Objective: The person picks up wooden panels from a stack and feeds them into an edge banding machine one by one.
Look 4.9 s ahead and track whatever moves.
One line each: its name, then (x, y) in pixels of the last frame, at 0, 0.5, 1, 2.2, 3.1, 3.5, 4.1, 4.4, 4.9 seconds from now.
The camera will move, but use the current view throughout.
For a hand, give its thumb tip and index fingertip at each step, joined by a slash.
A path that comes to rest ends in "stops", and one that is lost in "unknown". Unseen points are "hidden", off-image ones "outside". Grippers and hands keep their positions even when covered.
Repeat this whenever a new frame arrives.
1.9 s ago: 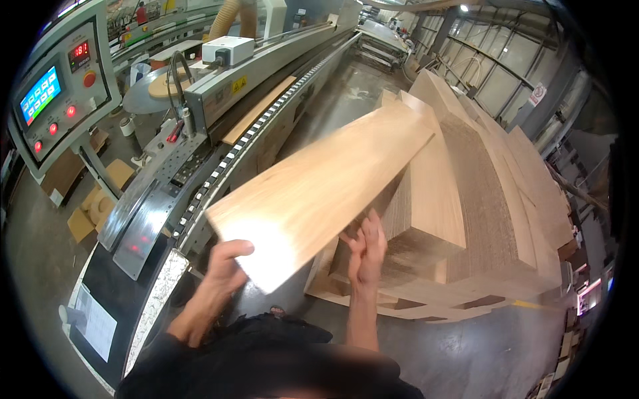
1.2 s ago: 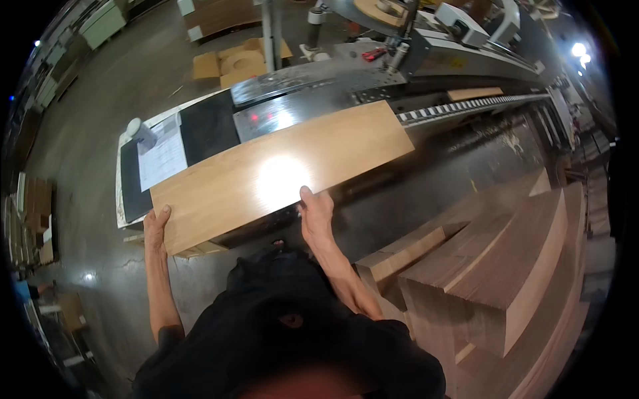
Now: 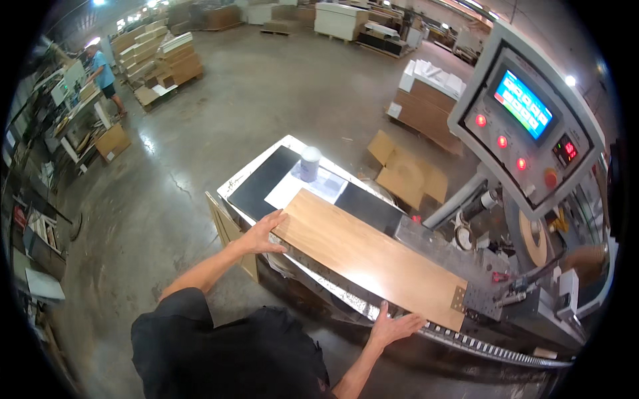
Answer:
light wooden panel: (369, 257) (402, 274) (400, 272) (417, 280) (454, 312) (517, 378) stops
left hand: (283, 251)/(285, 215) (271, 229)/(279, 203) (266, 227)/(275, 203) (281, 241)/(289, 214) (372, 287)/(376, 263) (415, 359)/(426, 348) unknown
right hand: (385, 305)/(423, 312) (379, 297)/(416, 311) (376, 294)/(414, 307) (390, 305)/(427, 315) (451, 328)/(468, 334) outside unknown

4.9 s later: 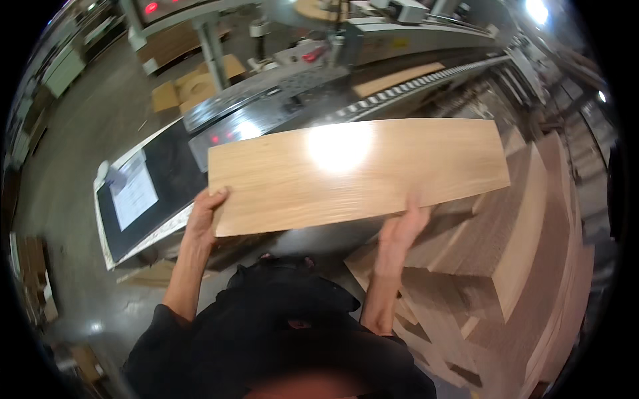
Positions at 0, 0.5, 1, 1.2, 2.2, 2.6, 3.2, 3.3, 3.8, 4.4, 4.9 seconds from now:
light wooden panel: (359, 172) (223, 179) (215, 159) (209, 156) (210, 153) (213, 150) (225, 146) (231, 142) (262, 126) (308, 108) (446, 47)
left hand: (225, 190)/(231, 182) (134, 240)/(138, 234) (132, 221)/(134, 220) (127, 216)/(123, 210) (147, 236)/(129, 219) (145, 238)/(128, 221) (156, 234)/(138, 214) (159, 230)/(141, 210) (191, 207)/(174, 187) (256, 155)/(248, 139) (454, 251)/(461, 230)
right hand: (419, 187)/(421, 177) (251, 181)/(247, 187) (250, 170)/(278, 143) (236, 171)/(271, 145) (236, 171)/(272, 145) (235, 173)/(270, 145) (250, 165)/(285, 138) (256, 162)/(291, 135) (298, 137)/(330, 114) (375, 163)/(394, 147) (503, 299)/(510, 304)

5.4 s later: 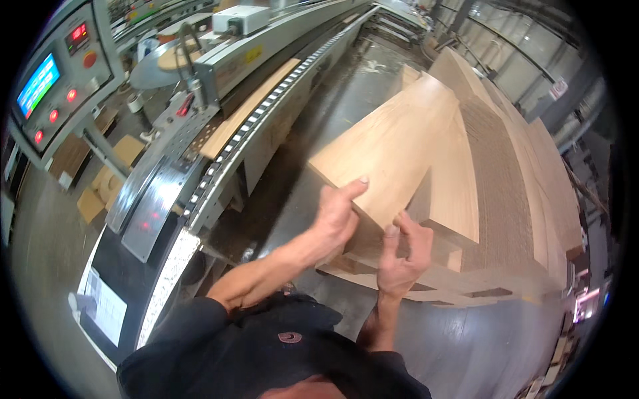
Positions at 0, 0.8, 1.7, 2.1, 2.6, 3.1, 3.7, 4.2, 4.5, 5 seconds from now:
light wooden panel: (389, 145) (181, 261) (140, 264) (141, 247) (144, 243) (147, 235) (165, 204) (166, 199) (194, 175) (250, 103)
left hand: (364, 181)/(362, 171) (126, 345)/(128, 339) (119, 326)/(109, 325) (143, 347)/(117, 337) (138, 347)/(115, 336) (140, 347)/(118, 335) (150, 313)/(126, 302) (171, 275)/(150, 273) (184, 230)/(160, 224) (287, 200)/(287, 184)
right hand: (391, 227)/(398, 219) (207, 247)/(207, 244) (182, 251)/(187, 214) (169, 256)/(177, 217) (168, 256)/(176, 219) (169, 251)/(179, 214) (195, 210)/(207, 174) (216, 176)/(221, 147) (248, 146)/(255, 128) (430, 195)/(452, 180)

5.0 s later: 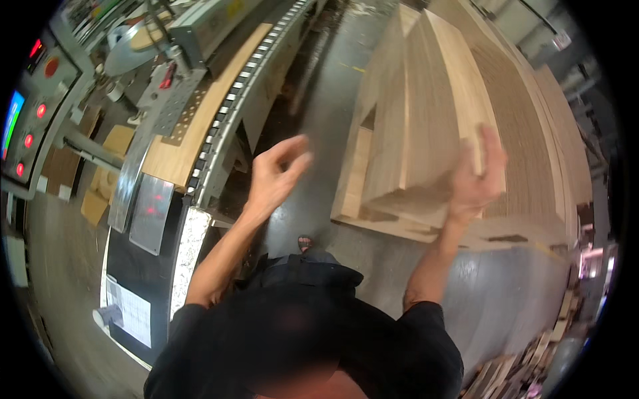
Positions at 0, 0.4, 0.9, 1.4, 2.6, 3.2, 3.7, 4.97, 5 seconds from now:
light wooden panel: (467, 90) (468, 105) (336, 124) (193, 232) (154, 229) (155, 229) (155, 231) (172, 176) (174, 173)
left hand: (306, 158)/(303, 140) (452, 170)/(442, 156) (262, 210)/(257, 177) (158, 338)/(158, 328) (167, 339)/(142, 334) (171, 337)/(146, 334) (172, 340)/(147, 336) (172, 304)/(152, 300) (172, 303)/(152, 298)
right hand: (465, 142)/(486, 127) (488, 171)/(492, 172) (414, 155)/(400, 136) (219, 224)/(223, 220) (176, 244)/(182, 195) (180, 243)/(184, 196) (180, 245)/(184, 197) (195, 183)/(206, 134) (196, 180)/(208, 132)

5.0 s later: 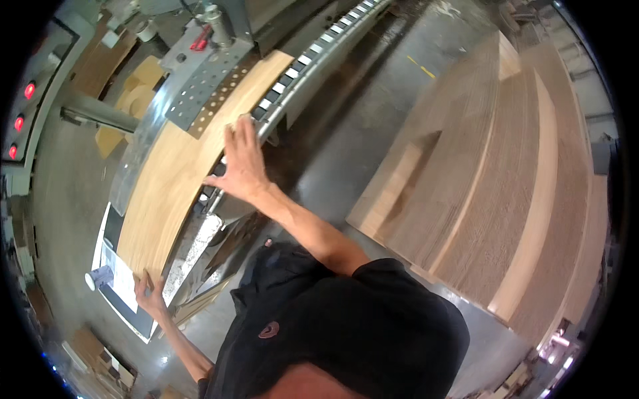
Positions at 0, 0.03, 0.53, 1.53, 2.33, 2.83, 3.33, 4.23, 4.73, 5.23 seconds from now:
light wooden panel: (182, 168) (185, 164) (209, 136) (347, 12) hidden hidden hidden hidden hidden hidden
left hand: (161, 280)/(142, 270) (161, 279)/(143, 269) (182, 231)/(159, 221) (432, 62)/(431, 62) (480, 7)/(481, 8) (464, 18)/(462, 19) (453, 9)/(451, 8) (495, 32)/(494, 32) (495, 34)/(494, 34) (482, 31)/(482, 34)
right hand: (208, 178)/(234, 123) (210, 175)/(237, 120) (253, 114)/(281, 69) (398, 112)/(396, 115) (435, 86)/(433, 91) (428, 58)/(425, 60) (474, 65)/(472, 67) (484, 50)/(481, 52) (491, 48)/(489, 48) (473, 25)/(467, 28)

